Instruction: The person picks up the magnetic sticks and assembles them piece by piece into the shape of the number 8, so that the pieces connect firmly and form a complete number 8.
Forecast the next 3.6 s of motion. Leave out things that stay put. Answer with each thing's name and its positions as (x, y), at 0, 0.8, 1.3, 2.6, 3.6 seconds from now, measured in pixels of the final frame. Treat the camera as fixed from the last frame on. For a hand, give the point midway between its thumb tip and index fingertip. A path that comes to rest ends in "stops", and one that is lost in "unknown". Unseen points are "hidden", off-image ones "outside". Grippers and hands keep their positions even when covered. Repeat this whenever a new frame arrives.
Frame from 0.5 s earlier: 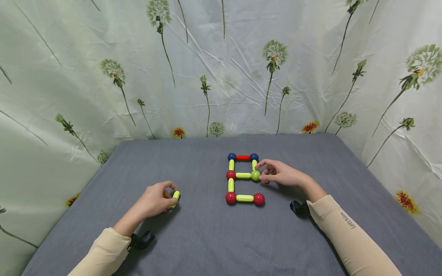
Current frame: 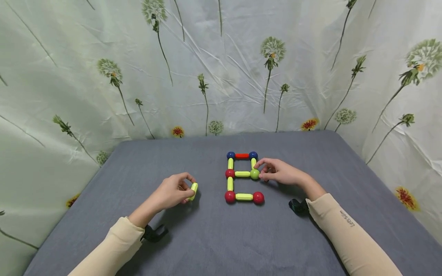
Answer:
yellow-green magnetic stick: (193, 192) (235, 181) (248, 180) (256, 184) (255, 185)
left hand: (193, 190) (234, 179) (247, 178) (254, 182) (254, 183)

